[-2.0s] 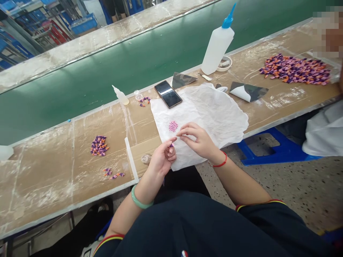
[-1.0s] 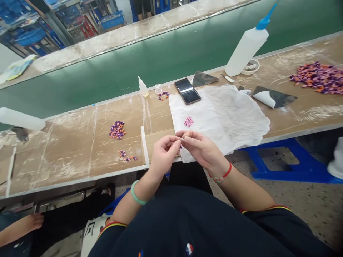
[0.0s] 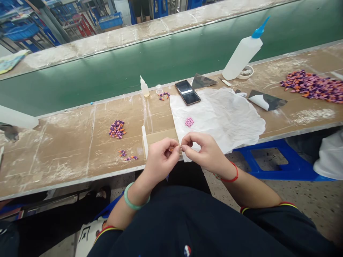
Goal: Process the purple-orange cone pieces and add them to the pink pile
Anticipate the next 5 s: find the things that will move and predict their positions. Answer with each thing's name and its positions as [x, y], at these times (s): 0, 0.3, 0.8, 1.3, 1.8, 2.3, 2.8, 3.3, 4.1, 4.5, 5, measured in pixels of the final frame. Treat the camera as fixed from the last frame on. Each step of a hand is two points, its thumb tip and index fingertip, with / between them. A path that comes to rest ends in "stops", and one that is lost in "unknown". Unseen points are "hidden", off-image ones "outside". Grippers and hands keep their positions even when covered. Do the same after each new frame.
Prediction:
purple-orange cone piece: [167, 151] [161, 153] [150, 155] [146, 160] [142, 158] [142, 161] [144, 162] [143, 161] [138, 157] [123, 155] hidden
left hand: [179, 149]/[179, 154] [175, 150]/[174, 154] [152, 156]/[151, 157] [147, 161]/[146, 162] [142, 160]/[143, 160] [142, 164]/[141, 164] [143, 167]/[143, 165] [143, 165]/[143, 164] [134, 158]/[141, 159] [123, 155]/[124, 155] [120, 140]/[120, 141]
right hand: [184, 146]/[185, 151] [180, 149]/[181, 153] [170, 145]/[172, 147] [164, 146]/[168, 148] [154, 149]/[159, 151] [146, 161]/[150, 163] [149, 162]/[150, 166] [150, 161]/[149, 166] [149, 155]/[148, 160] [176, 136]/[179, 139] [185, 133]/[187, 136]

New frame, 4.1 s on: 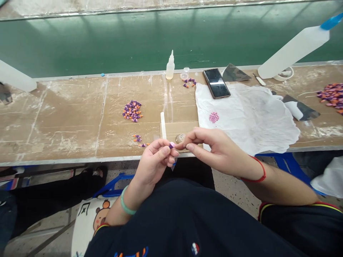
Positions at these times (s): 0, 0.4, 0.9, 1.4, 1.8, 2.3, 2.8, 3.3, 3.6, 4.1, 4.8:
purple-orange cone piece: [171, 146] [138, 139] hidden hidden hidden hidden hidden hidden hidden hidden hidden
purple-orange cone piece: hidden hidden [134, 122] [140, 123] [159, 141] [195, 153] [192, 157] hidden hidden hidden [170, 148]
left hand: [172, 146]/[170, 148] [139, 140]/[138, 140] [133, 123]/[133, 123] [140, 124]/[137, 123] [158, 139]/[157, 142] [201, 146]/[198, 134] [200, 153]/[191, 149] [199, 142]/[188, 146] [191, 141]/[184, 148] [194, 147]/[187, 150] [173, 149]/[168, 148]
right hand: [188, 145]/[185, 151] [213, 129]/[210, 133] [221, 127]/[218, 131] [226, 127]/[223, 128] [216, 125]/[217, 128] [206, 132]/[205, 138] [202, 144]/[194, 150] [196, 142]/[189, 145] [192, 140]/[185, 139] [194, 146]/[197, 151] [192, 140]/[196, 142]

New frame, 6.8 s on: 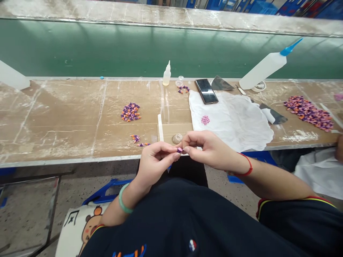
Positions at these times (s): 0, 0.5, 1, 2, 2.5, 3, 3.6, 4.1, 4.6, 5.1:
purple-orange cone piece: hidden hidden hidden [132, 119] [135, 124] [158, 140] [167, 156] [165, 154] [170, 154] [197, 143]
left hand: [183, 155]/[177, 154] [181, 154]/[176, 155] [180, 151]/[174, 154] [132, 121]/[132, 121] [136, 125]/[136, 125] [159, 142]/[157, 143] [167, 154]/[165, 156] [166, 151]/[163, 154] [170, 151]/[169, 155] [200, 141]/[196, 147]
right hand: [188, 151]/[187, 155] [183, 151]/[185, 155] [182, 150]/[182, 153] [200, 129]/[197, 134] unknown

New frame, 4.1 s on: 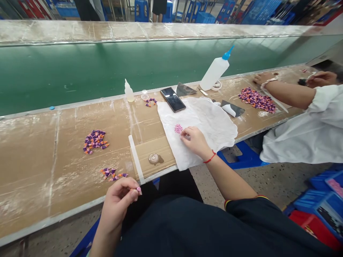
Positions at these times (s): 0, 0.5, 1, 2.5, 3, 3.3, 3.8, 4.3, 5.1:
purple-orange cone piece: [139, 190] [144, 188] [169, 169] hidden hidden hidden hidden [153, 179] [148, 178]
left hand: [138, 188]/[137, 190] [144, 185]/[144, 187] [171, 166]/[169, 172] unknown
right hand: [182, 138]/[182, 138] [180, 137]/[181, 140] [172, 161]/[176, 168] [172, 171]/[172, 169] [174, 180]/[180, 180] [175, 178]/[176, 179] [171, 175]/[172, 176] [162, 159]/[164, 162] [157, 160]/[160, 161]

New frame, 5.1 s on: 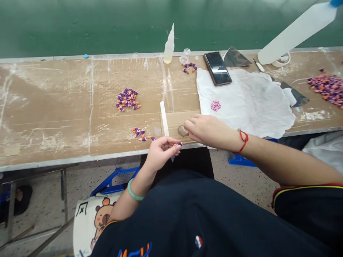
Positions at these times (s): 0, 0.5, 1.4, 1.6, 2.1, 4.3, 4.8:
purple-orange cone piece: [180, 144] [185, 143] [199, 148] [197, 146] [195, 145] hidden hidden
purple-orange cone piece: hidden hidden hidden hidden hidden [125, 113] [123, 133]
left hand: [185, 147]/[180, 145] [189, 149]/[182, 145] [204, 154]/[195, 148] [201, 151]/[193, 147] [199, 148]/[188, 147] [128, 118]/[128, 115] [134, 128]/[127, 130]
right hand: [188, 130]/[191, 132] [191, 142]/[198, 144] [204, 148]/[208, 152] [203, 146]/[205, 150] [201, 145]/[206, 151] unknown

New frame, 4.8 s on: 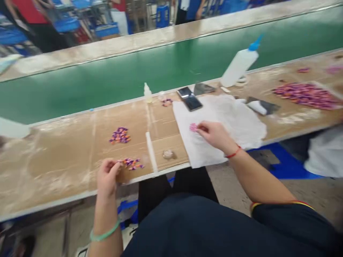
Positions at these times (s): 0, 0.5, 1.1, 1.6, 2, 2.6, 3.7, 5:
purple-orange cone piece: [121, 163] [128, 157] [128, 157] [166, 162] [184, 163] [185, 160] hidden hidden
left hand: [130, 157]/[125, 159] [128, 157]/[125, 157] [128, 158]/[125, 158] [164, 162]/[163, 163] [187, 161]/[185, 166] [189, 161]/[183, 166] [172, 159]/[173, 164] [171, 156]/[171, 161]
right hand: [205, 131]/[206, 133] [207, 133]/[204, 133] [205, 133]/[204, 135] [195, 145]/[197, 150] [188, 155]/[188, 164] [188, 158]/[191, 166] [176, 155]/[180, 160] [172, 156]/[178, 160]

